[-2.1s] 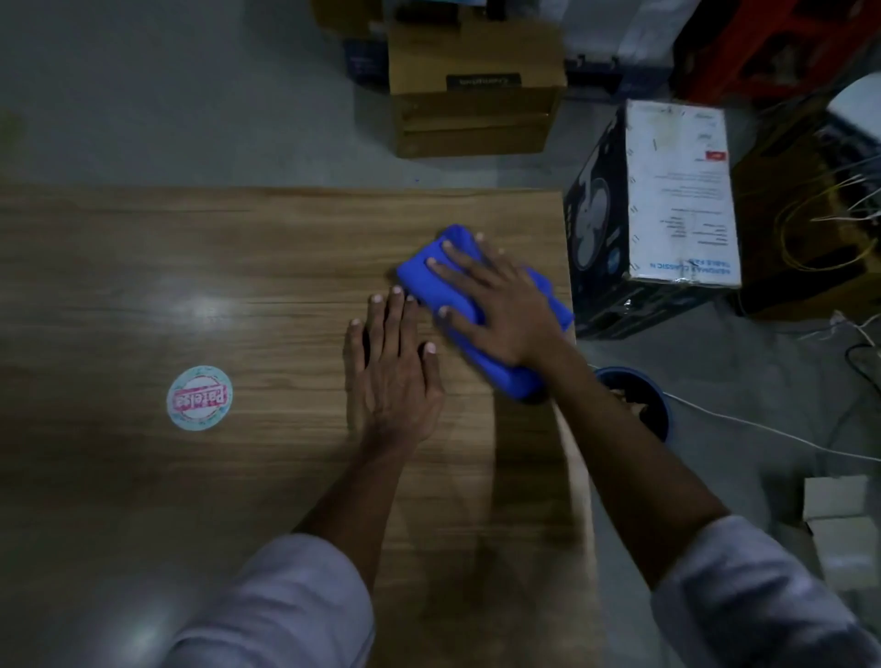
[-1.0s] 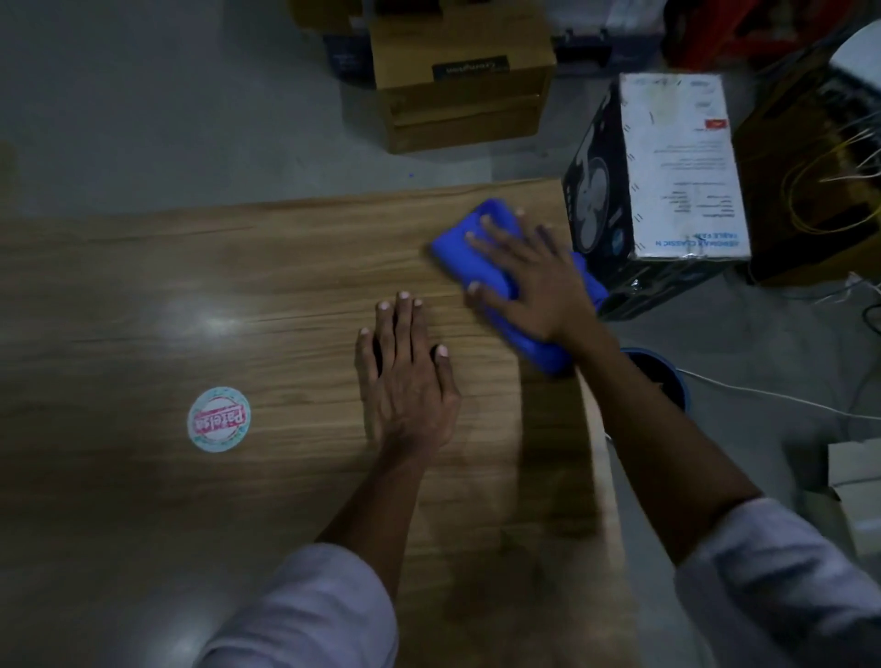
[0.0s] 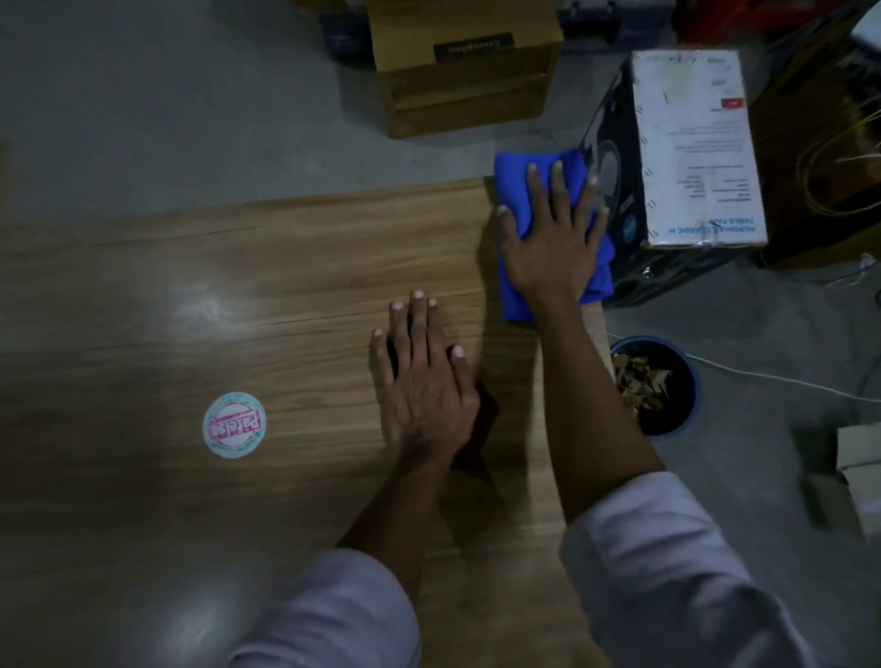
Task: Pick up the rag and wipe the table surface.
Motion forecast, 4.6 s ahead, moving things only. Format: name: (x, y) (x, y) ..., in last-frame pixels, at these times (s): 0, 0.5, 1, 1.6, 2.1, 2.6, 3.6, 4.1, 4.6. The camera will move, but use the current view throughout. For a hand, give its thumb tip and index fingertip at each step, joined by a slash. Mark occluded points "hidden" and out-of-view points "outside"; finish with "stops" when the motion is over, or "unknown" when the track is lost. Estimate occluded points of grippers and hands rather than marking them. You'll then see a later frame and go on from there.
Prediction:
blue cloth rag: (551, 236) (578, 331) (491, 247) (524, 290) (558, 346) (564, 411) (588, 495) (533, 557) (558, 516)
left hand: (452, 349)/(422, 303) (451, 347)/(420, 302) (451, 351)/(424, 306) (447, 348)/(425, 305) (470, 353)/(440, 312) (503, 425)/(479, 372) (613, 534)/(613, 468) (537, 589)/(536, 524) (554, 544)/(559, 476)
right hand: (511, 209)/(544, 171) (537, 306)/(573, 264) (450, 245)/(449, 199) (487, 270)/(510, 223) (515, 323)/(545, 275) (517, 388)/(548, 338) (613, 575)/(632, 510) (552, 644)/(561, 566) (555, 598)/(572, 517)

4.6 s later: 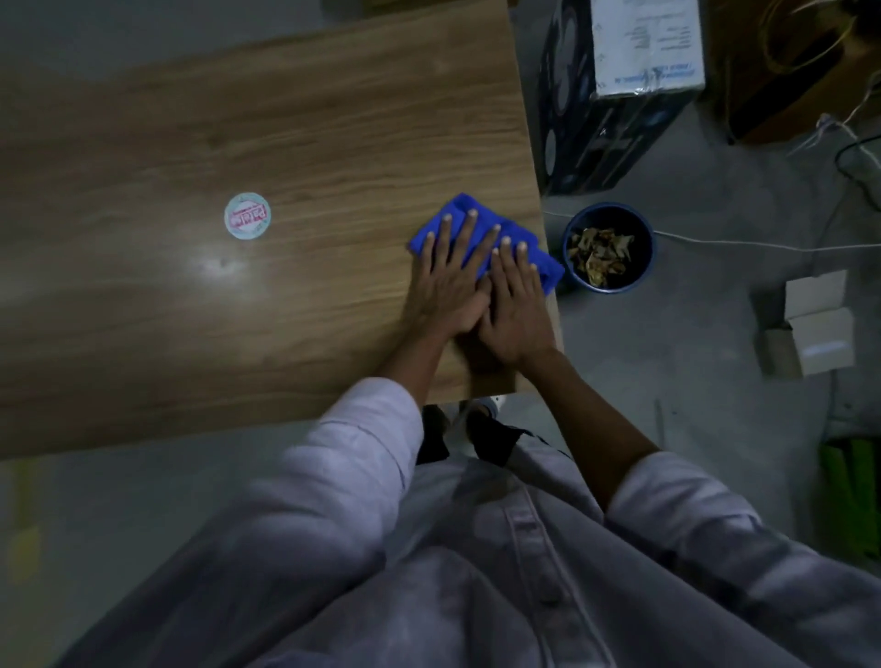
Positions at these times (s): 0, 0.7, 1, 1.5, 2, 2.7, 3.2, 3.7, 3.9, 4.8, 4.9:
blue cloth rag: (485, 252) (481, 297) (484, 357) (485, 307) (502, 313) (491, 304) (495, 292) (511, 313) (511, 320) (482, 312) (496, 290)
left hand: (483, 276)/(485, 224) (476, 316)/(479, 274) (482, 380)/(484, 338) (478, 325)/(487, 285) (494, 328)/(508, 293) (474, 323)/(488, 286) (474, 314)/(491, 278) (440, 275)/(448, 258) (443, 241)/(446, 219) (422, 242)/(426, 216) (421, 244)/(425, 215)
right hand: (480, 301)/(498, 258) (483, 343)/(501, 294) (490, 408)/(503, 358) (480, 343)/(506, 298) (496, 354)/(521, 306) (491, 341)/(509, 292) (492, 327)/(516, 281) (471, 328)/(496, 284) (457, 307)/(469, 262) (430, 294)/(436, 253) (454, 272)/(456, 230)

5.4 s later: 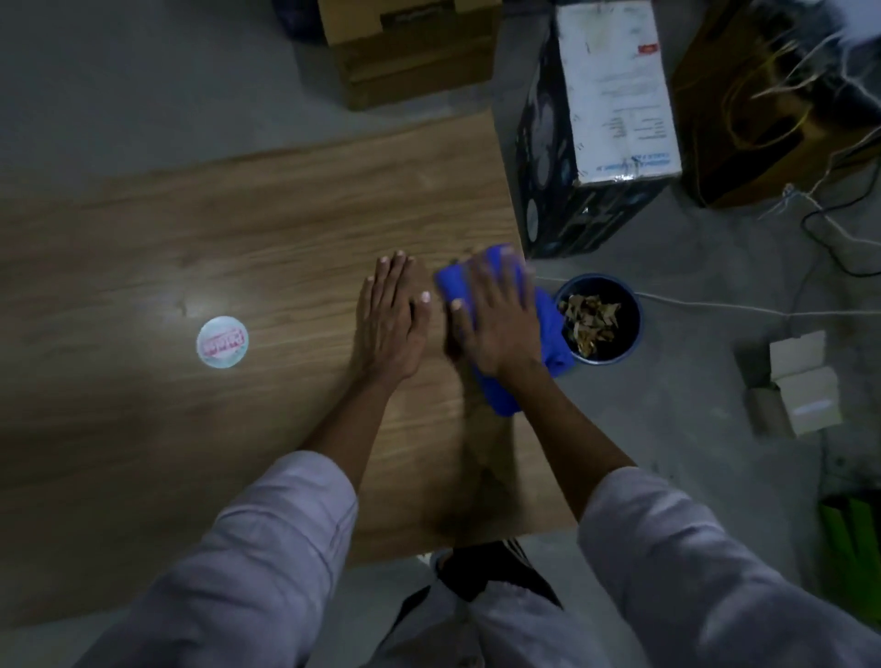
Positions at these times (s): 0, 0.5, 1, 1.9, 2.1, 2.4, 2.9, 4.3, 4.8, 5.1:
blue cloth rag: (504, 326) (490, 272) (485, 209) (471, 181) (486, 136) (464, 137) (474, 63) (490, 206) (487, 271) (496, 370)
left hand: (418, 293)/(405, 262) (409, 248)/(384, 215) (406, 251)/(389, 212) (409, 248)/(389, 211) (409, 250)/(390, 211) (409, 250)/(390, 210) (410, 252)/(390, 212) (451, 233)/(474, 193) (451, 314)/(473, 262) (469, 420)/(495, 374)
right hand: (458, 300)/(470, 258) (442, 264)/(436, 220) (442, 187)/(448, 149) (433, 185)/(461, 147) (474, 110)/(491, 87) (434, 147)/(438, 109) (465, 73)/(469, 62) (529, 205)/(502, 170) (512, 316)/(495, 272) (534, 408)/(512, 368)

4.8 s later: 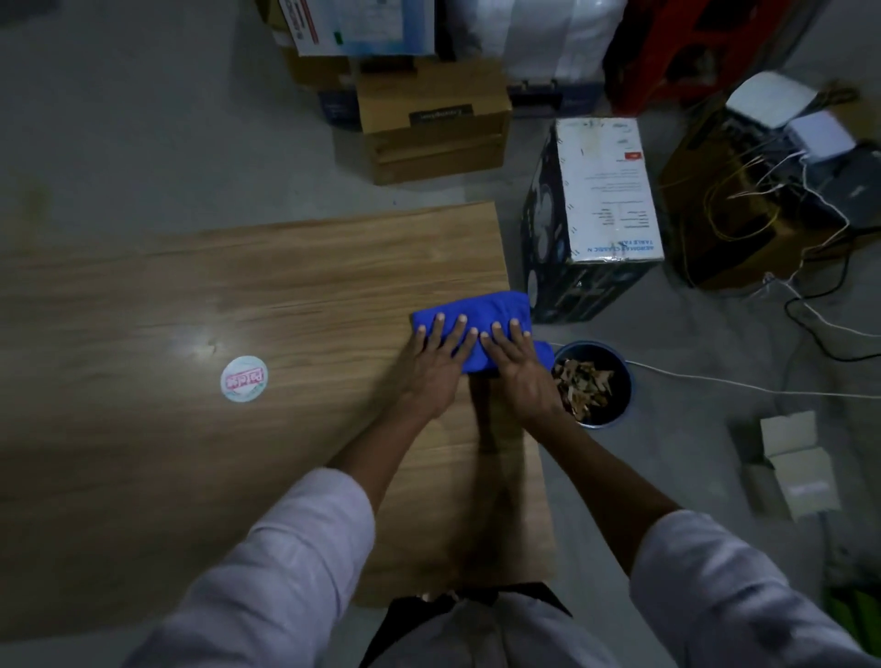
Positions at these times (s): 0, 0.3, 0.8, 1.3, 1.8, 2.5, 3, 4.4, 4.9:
blue cloth rag: (482, 332) (485, 421) (481, 405) (500, 497) (490, 618) (472, 529) (465, 493) (514, 559) (476, 545)
left hand: (448, 367)/(470, 323) (457, 465)/(484, 424) (447, 453)/(470, 399) (469, 552)/(476, 494) (440, 617)/(476, 583) (392, 538)/(383, 484) (389, 555)/(354, 471) (380, 554)/(356, 475) (384, 563)/(364, 477)
right hand: (502, 373)/(489, 334) (518, 459)/(500, 420) (523, 453)/(505, 409) (525, 559)/(509, 513) (549, 667)/(517, 602) (428, 557)/(441, 502) (423, 497)/(447, 456) (490, 569)/(502, 528) (454, 569)/(456, 519)

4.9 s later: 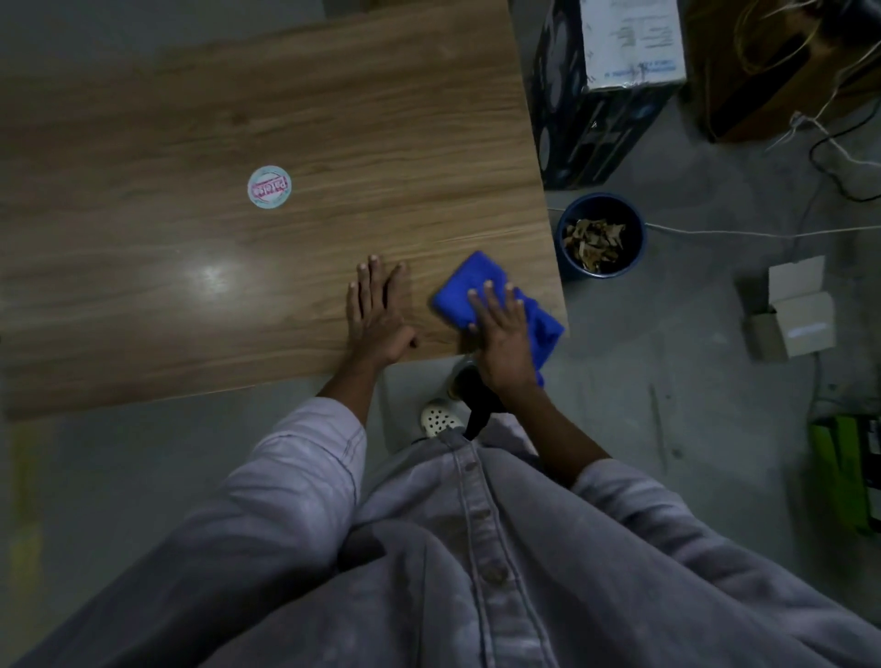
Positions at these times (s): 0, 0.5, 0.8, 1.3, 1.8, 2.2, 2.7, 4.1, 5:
blue cloth rag: (497, 313) (480, 282) (516, 259) (505, 208) (511, 154) (497, 160) (487, 107) (473, 50) (467, 27)
left hand: (416, 341)/(393, 264) (409, 310)/(391, 261) (412, 267)/(396, 242) (406, 183)/(391, 172) (396, 161)/(383, 135) (399, 158)/(392, 139) (409, 153)/(380, 124) (413, 164)/(378, 131) (412, 168)/(378, 134)
right hand: (478, 335)/(478, 291) (449, 287)/(468, 253) (486, 265)/(498, 230) (476, 213)/(489, 179) (486, 159)/(502, 126) (474, 177)/(478, 139) (459, 115)/(470, 80) (440, 45)/(461, 16) (434, 16)/outside

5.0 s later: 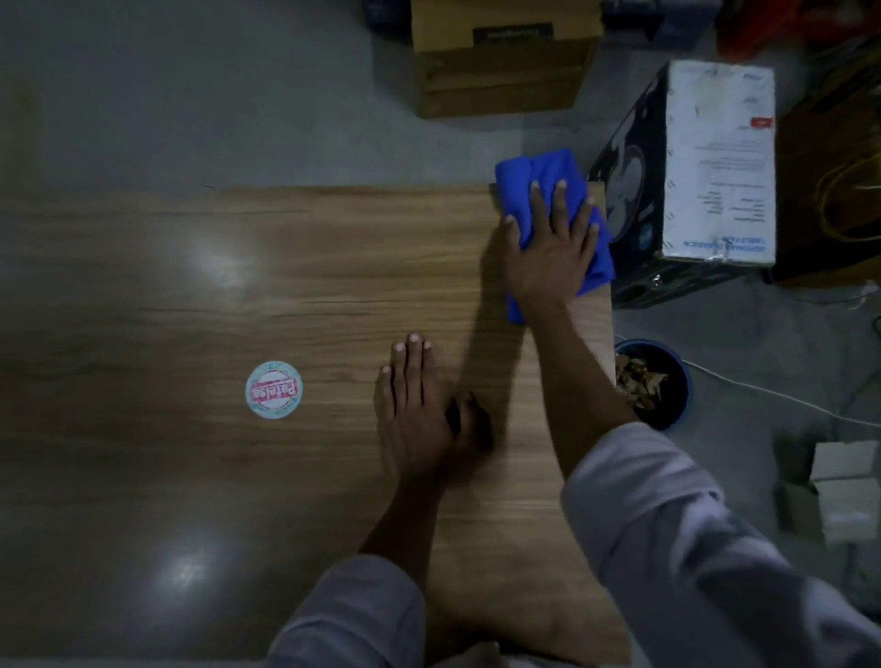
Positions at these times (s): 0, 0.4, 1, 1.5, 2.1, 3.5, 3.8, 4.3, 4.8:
blue cloth rag: (552, 233) (500, 298) (535, 223) (521, 319) (504, 369) outside (509, 626) outside outside
left hand: (457, 395)/(420, 346) (465, 398)/(456, 337) (478, 250)/(495, 205) (456, 324)/(505, 274) (435, 414)/(473, 363) outside (443, 658)/(473, 603) outside (490, 664)/(550, 632)
right hand: (514, 217)/(542, 186) (469, 333)/(474, 279) (528, 265)/(538, 222) (570, 338)/(552, 288) (529, 421)/(507, 376) outside outside/(524, 625) outside outside

